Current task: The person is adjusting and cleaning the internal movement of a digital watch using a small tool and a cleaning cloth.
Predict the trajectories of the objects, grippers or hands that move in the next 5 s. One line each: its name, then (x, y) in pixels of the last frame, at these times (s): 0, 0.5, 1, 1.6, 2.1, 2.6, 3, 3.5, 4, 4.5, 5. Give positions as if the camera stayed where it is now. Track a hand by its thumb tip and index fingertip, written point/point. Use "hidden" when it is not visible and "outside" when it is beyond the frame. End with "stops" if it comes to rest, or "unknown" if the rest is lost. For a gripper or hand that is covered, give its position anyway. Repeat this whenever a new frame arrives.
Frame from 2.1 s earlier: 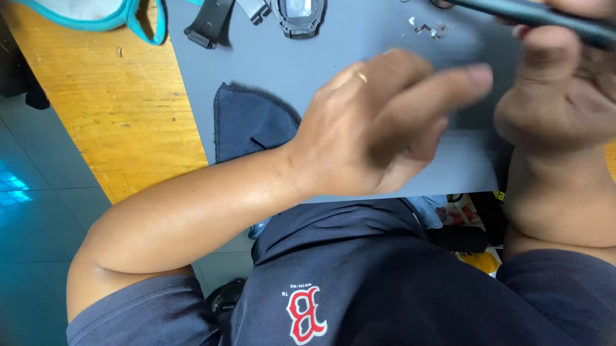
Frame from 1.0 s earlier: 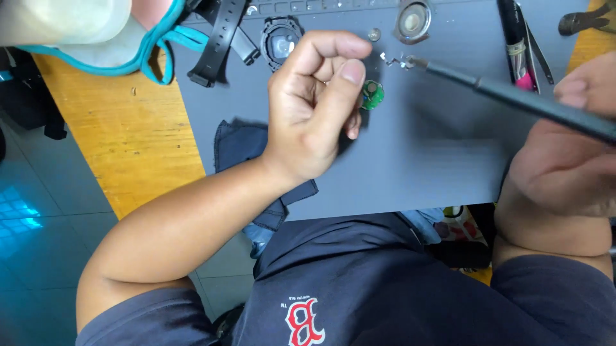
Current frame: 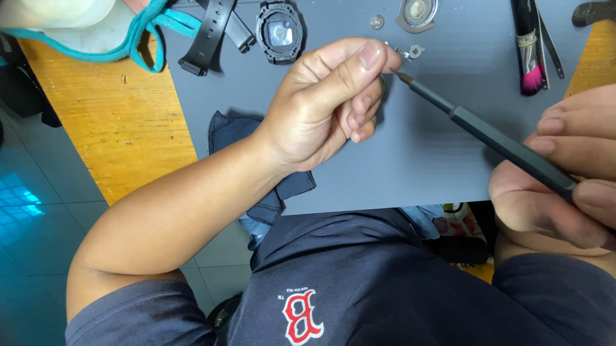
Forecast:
dark grey precision screwdriver: (505, 146) (503, 147) (500, 140) (500, 135) (518, 114) (496, 126) (462, 130) (452, 132) (450, 132) (448, 131) (440, 132)
round green watch circuit board: (368, 89) (368, 89) (368, 89) (368, 89) (368, 89) (381, 82) stops
left hand: (372, 58)/(399, 64) (379, 60)/(403, 69) (379, 56)/(403, 66) (383, 61)/(406, 70) (377, 126)/(364, 138) (364, 87)/(373, 59) (367, 96)/(363, 61) (346, 108)/(356, 70) (343, 106)/(353, 71) (343, 109)/(353, 71) (350, 99)/(356, 79)
right hand: (583, 238)/(568, 178) (561, 233)/(570, 184) (563, 224)/(569, 173) (573, 221)/(566, 162) (610, 169)/(559, 132) (563, 191)/(545, 141) (473, 156)/(482, 137) (459, 162)/(472, 139) (456, 162)/(468, 136) (457, 169)/(468, 137) (447, 176)/(457, 126)

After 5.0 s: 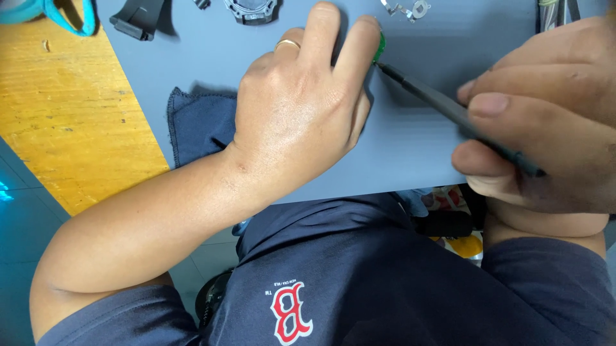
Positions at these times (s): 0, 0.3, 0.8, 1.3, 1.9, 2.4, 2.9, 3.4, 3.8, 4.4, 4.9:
dark grey precision screwdriver: (457, 114) (466, 116) (490, 113) (501, 123) (495, 102) (471, 91) (480, 104) (476, 110) (475, 109) (476, 95) (466, 101)
left hand: (342, 70)/(352, 44) (345, 73)/(352, 44) (356, 73)/(363, 47) (365, 76)/(369, 43) (357, 80)/(362, 46) (360, 78)/(362, 44) (369, 79)/(361, 47) (368, 77)/(358, 46) (368, 78)/(358, 48) stops
right hand: (464, 168)/(481, 106) (431, 147)/(600, 147) (474, 117)/(530, 121) (461, 126)/(553, 135) (462, 132)/(586, 107) (445, 117)/(438, 66) (482, 122)/(463, 76) (440, 127)/(467, 91) (455, 121)/(456, 87) (436, 131)/(516, 66) (447, 127)/(496, 86)

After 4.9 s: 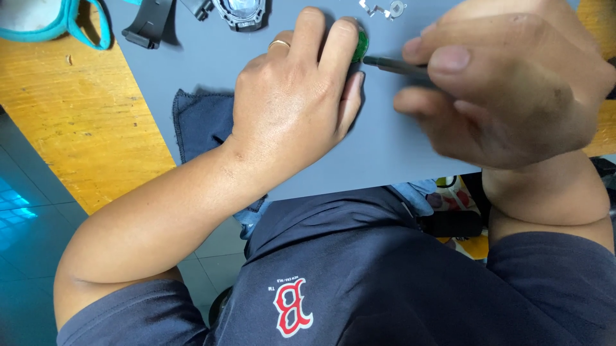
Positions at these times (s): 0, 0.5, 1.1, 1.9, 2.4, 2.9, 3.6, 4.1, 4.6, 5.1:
dark grey precision screwdriver: (419, 72) (412, 68) (418, 80) (487, 30) outside (441, 10) (415, 16) (519, 116) (504, 179) outside
navy cleaning cloth: (207, 126) (207, 126) (207, 126) (207, 126) (207, 126) (230, 164) (295, 265) (355, 152) (399, 143) (409, 177)
round green watch circuit board: (360, 44) (363, 45) (363, 45) (356, 46) (347, 41) stops
small round metal contact plate: (397, 8) (397, 8) (397, 8) (397, 8) (397, 8) (397, 8) (418, 98) (434, 164) hidden hidden
left hand: (351, 75)/(340, 43) (352, 70)/(339, 44) (353, 73)/(339, 42) (361, 80)/(349, 15) (232, 162)/(186, 144) (184, 146)/(158, 138) (286, 301)/(282, 275) (335, 150)/(349, 137) (394, 200)/(407, 173) (392, 245)/(379, 236)
right hand: (407, 97)/(440, 56) (418, 100)/(446, 49) (423, 93)/(450, 62) (467, 23)/(461, 4) outside/(474, 5) (400, 20)/(426, 19) (401, 40)/(418, 32) (448, 145)/(458, 137) (425, 188)/(430, 177) outside/(585, 65)

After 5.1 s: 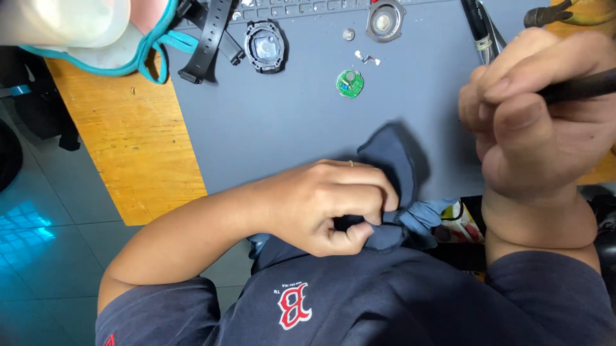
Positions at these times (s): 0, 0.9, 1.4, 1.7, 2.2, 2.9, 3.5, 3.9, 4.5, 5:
dark grey precision screwdriver: (573, 90) (467, 88) (440, 72) (426, 64) (461, 119) (439, 125) (465, 64) (441, 72) (434, 81) (433, 91)
navy cleaning cloth: (393, 183) (395, 184) (389, 183) (390, 184) (337, 138) (333, 158) (321, 150) (327, 146) (334, 164) (334, 164)
left hand: (374, 228)/(366, 224) (380, 204)/(392, 200) (374, 200)/(381, 196) (378, 203)/(376, 197) (301, 136)/(315, 129) (307, 121)/(302, 150) (282, 146)/(286, 138) (297, 123)/(319, 126) (344, 109)/(340, 77) (347, 108)/(344, 82)
right hand: (512, 106)/(501, 97) (419, 86)/(427, 90) (407, 77)/(413, 73) (415, 68)/(415, 62) (416, 109)/(423, 102) (393, 121)/(407, 120) (444, 62)/(430, 59) (423, 74)/(419, 62) (420, 80)/(417, 70) (406, 100)/(411, 75)

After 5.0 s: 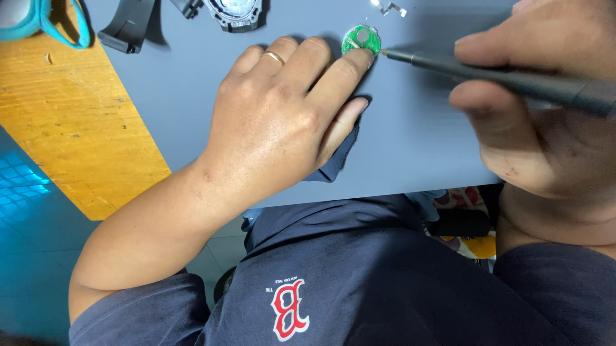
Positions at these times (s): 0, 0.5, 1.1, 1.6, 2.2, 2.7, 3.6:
dark grey precision screwdriver: (510, 79) (501, 82) (515, 63) (503, 83) (516, 87) (519, 71) (525, 44)
left hand: (364, 91)/(362, 52) (364, 91)/(362, 51) (363, 93)/(366, 49) (364, 93)/(368, 47) stops
right hand: (464, 92)/(472, 46) (444, 101)/(476, 42) (455, 99)/(465, 49) (448, 109)/(496, 48) (450, 100)/(450, 44) unknown

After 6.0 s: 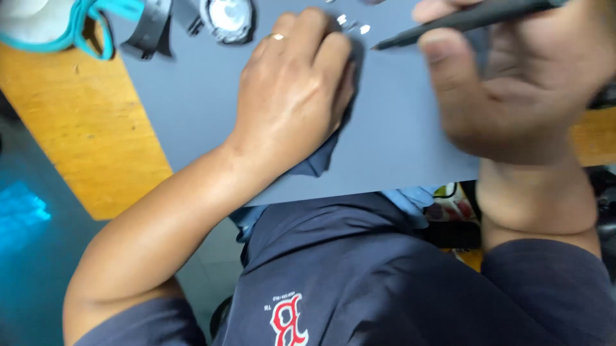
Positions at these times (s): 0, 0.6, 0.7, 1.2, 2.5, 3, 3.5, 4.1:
dark grey precision screwdriver: (469, 18) (487, 30) (483, 31) (466, 35) (419, 22) (425, 23) (440, 51) (400, 69)
left hand: (352, 55)/(328, 61) (324, 77)/(328, 63) (326, 71)/(329, 67) (336, 66)/(330, 76) unknown
right hand: (437, 25)/(428, 24) (450, 34)/(458, 4) (448, 34)/(455, 9) (435, 43)/(430, 28) outside/(460, 7) (464, 11)/(479, 13) (425, 57)/(441, 32) (380, 73)/(393, 52)

